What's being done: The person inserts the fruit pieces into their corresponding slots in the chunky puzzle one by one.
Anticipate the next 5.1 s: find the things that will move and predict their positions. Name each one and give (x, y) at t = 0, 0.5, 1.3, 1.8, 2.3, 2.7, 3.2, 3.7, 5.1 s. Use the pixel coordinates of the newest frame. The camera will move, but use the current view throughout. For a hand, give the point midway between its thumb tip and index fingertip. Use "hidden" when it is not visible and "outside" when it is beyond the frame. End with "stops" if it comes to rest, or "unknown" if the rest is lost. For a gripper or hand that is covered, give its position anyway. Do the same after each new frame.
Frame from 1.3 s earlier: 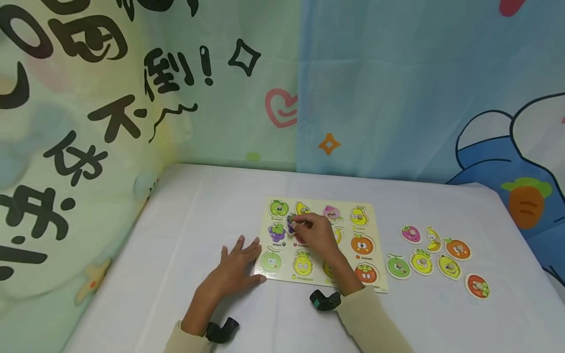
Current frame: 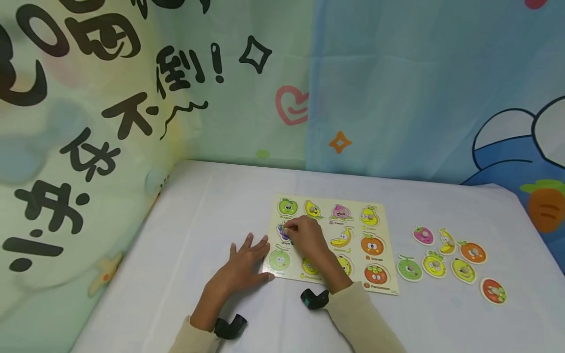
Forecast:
right hand: (295, 227) (297, 226) (311, 227) (331, 219) (359, 217) (389, 214) (423, 217) (440, 226) (425, 223)

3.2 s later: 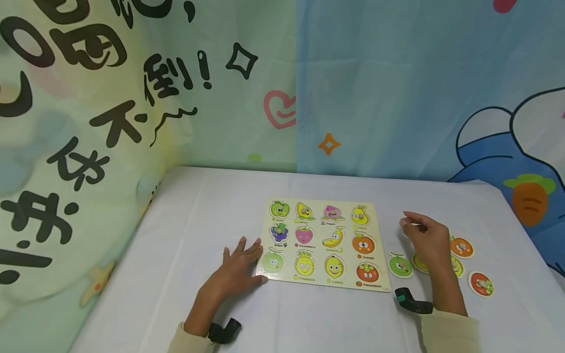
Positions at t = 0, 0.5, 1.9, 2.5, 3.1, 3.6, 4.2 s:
pink strawberry puzzle piece: (413, 233) (413, 233) (406, 226) (381, 225) (355, 225) (330, 227) (310, 230)
right hand: (411, 214) (429, 223) (414, 221) (389, 221) (364, 221) (342, 225) (321, 227)

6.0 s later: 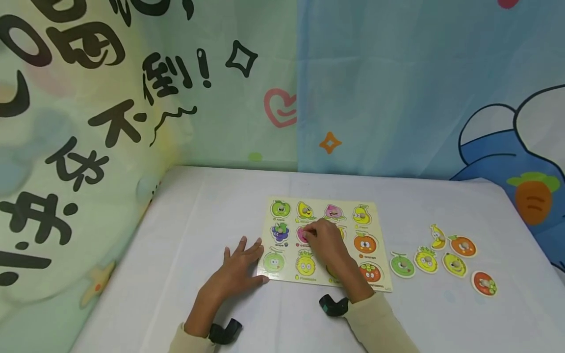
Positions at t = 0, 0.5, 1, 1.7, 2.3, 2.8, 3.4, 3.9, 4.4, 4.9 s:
right hand: (313, 229) (317, 228) (326, 223) (368, 213) (403, 220) (443, 226) (451, 232) (446, 237) stops

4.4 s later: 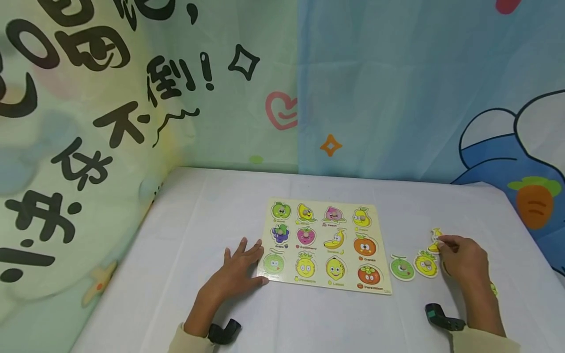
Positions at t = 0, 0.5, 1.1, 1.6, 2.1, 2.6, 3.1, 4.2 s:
yellow banana puzzle piece: (436, 240) (436, 238) (421, 229) (403, 225) (383, 224) (351, 234) (338, 239) (336, 240)
right hand: (447, 239) (446, 236) (427, 229) (411, 224) (393, 224) (361, 234) (350, 237) (346, 238)

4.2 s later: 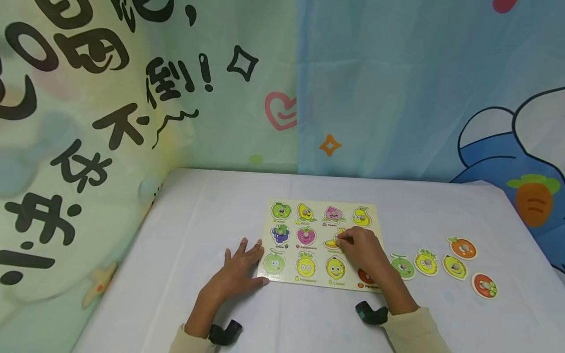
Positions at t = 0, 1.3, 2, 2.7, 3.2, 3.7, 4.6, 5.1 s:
orange fruit puzzle piece: (463, 249) (463, 249) (463, 249) (463, 249) (460, 247) (434, 242) (390, 234) (370, 239)
right hand: (346, 238) (398, 218) (458, 222) (475, 241) (471, 243) unknown

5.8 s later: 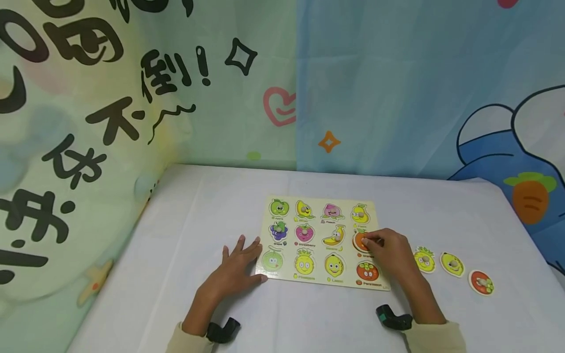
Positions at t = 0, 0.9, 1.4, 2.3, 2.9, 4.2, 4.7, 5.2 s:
green melon puzzle piece: (400, 266) (400, 266) (400, 266) (400, 264) (397, 256) (312, 244) (278, 255) (272, 259)
right hand: (372, 236) (385, 228) (408, 235) (409, 258) (403, 253) (323, 241) (292, 250) (284, 253)

